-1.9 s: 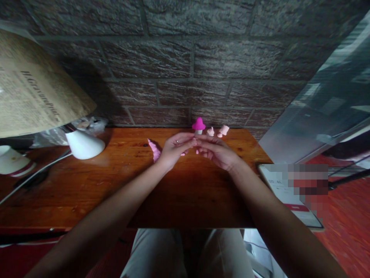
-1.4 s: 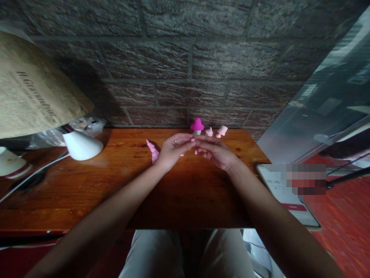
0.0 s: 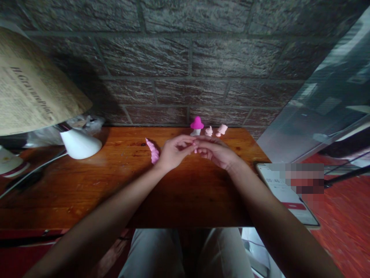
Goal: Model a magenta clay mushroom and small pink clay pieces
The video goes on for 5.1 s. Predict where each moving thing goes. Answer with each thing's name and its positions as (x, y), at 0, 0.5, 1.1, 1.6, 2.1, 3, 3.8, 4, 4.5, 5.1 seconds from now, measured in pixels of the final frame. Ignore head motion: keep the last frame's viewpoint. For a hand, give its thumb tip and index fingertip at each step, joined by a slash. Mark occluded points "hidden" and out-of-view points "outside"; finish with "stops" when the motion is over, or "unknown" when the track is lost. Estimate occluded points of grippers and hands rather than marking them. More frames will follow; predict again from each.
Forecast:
left hand: (198, 147)/(197, 140) (197, 148)/(196, 142) (200, 147)/(198, 144) (199, 147)/(198, 143) (198, 149)/(195, 145) (197, 148)/(197, 146) (199, 150)/(198, 148) (199, 150)/(198, 149) (198, 150)/(199, 148) (198, 148)/(200, 146)

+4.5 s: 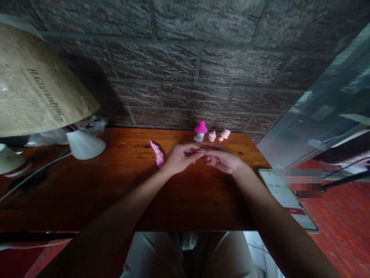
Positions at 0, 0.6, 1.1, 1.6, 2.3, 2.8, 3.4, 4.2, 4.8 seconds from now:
small pink clay piece: (200, 151) (202, 148) (203, 147) (203, 147) (203, 147) (202, 148) (205, 148) (204, 145) (202, 145)
left hand: (204, 154)/(204, 152) (203, 152)/(206, 150) (204, 152)/(205, 150) (203, 151)/(204, 148) (203, 151)/(203, 148) (203, 152)/(203, 148) (205, 153)/(204, 144) (206, 149)/(205, 146) (202, 146)/(201, 143)
right hand: (200, 152)/(197, 144) (202, 149)/(199, 142) (202, 148)/(200, 142) (203, 148)/(200, 142) (203, 147)/(200, 140) (203, 148)/(200, 141) (205, 144)/(203, 144) (204, 144)/(202, 145) (202, 145)/(200, 145)

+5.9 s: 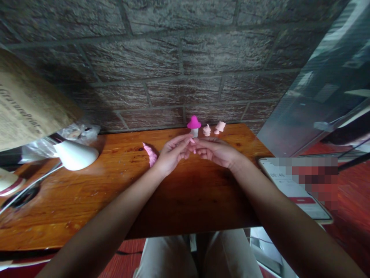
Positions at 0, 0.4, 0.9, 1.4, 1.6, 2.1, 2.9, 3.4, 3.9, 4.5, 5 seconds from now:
small pink clay piece: (192, 141) (191, 142) (193, 145) (192, 144) (194, 143) (200, 141) (199, 151) stops
left hand: (191, 141)/(193, 136) (190, 140)/(192, 139) (192, 144)/(192, 140) (193, 144)/(192, 141) (194, 144)/(194, 141) (190, 142)/(188, 138) (196, 154)/(198, 143) stops
right hand: (191, 141)/(191, 144) (191, 143)/(189, 145) (190, 143)/(189, 147) (191, 145)/(190, 147) (193, 143)/(191, 144) (201, 141)/(199, 141) (200, 153)/(197, 153) stops

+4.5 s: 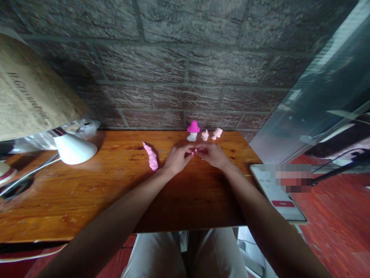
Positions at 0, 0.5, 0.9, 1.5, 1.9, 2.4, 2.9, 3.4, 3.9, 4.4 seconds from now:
small pink clay piece: hidden hidden hidden hidden hidden hidden (179, 157) (188, 144) (188, 144) (192, 147)
left hand: (192, 155)/(196, 148) (192, 155)/(195, 148) (191, 155)/(195, 148) (190, 154)/(194, 147) (191, 155)/(194, 148) (186, 153)/(186, 146) (178, 157)/(178, 159) (191, 148)/(190, 145) (190, 144)/(190, 143) (193, 146)/(194, 145)
right hand: (197, 153)/(193, 152) (196, 154)/(194, 154) (196, 155)/(194, 155) (196, 155)/(194, 156) (195, 155)/(194, 156) (202, 154)/(200, 154) (203, 149)/(203, 153) (201, 142)/(201, 147) (193, 151)/(190, 140) (189, 153)/(187, 146)

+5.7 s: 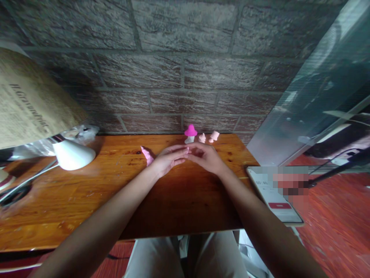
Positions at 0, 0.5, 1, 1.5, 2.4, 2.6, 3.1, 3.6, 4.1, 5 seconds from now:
small pink clay piece: (189, 151) (190, 152) (184, 154) (183, 156) (184, 155) (184, 157) (186, 156) (187, 152) (190, 148) (190, 148)
left hand: (189, 151)/(188, 148) (190, 153)/(188, 149) (187, 154)/(184, 152) (185, 158)/(185, 158) (184, 158)/(185, 158) (185, 158)/(186, 158) (186, 158)/(187, 157) (187, 153)/(186, 152) (189, 152)/(190, 149) (192, 153)/(191, 149)
right hand: (186, 156)/(183, 149) (186, 157)/(183, 151) (200, 143)/(198, 141) (198, 146)/(196, 144) (198, 147)/(196, 145) (197, 147)/(196, 145) (197, 147)/(195, 146) (196, 147)/(193, 146) (191, 149)/(188, 151) (192, 148)/(188, 149)

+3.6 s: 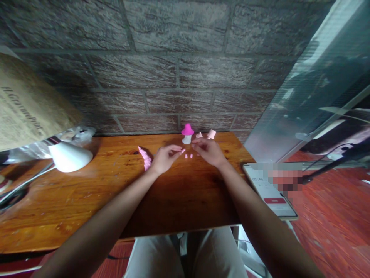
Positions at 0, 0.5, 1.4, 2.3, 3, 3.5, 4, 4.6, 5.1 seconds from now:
right hand: (192, 146)/(190, 145) (187, 148)/(184, 151) (187, 147)/(185, 149) (187, 147)/(185, 150) (186, 148)/(185, 148) (185, 151)/(182, 149) (186, 149)/(185, 148) (184, 150)/(184, 150) (187, 145)/(185, 150)

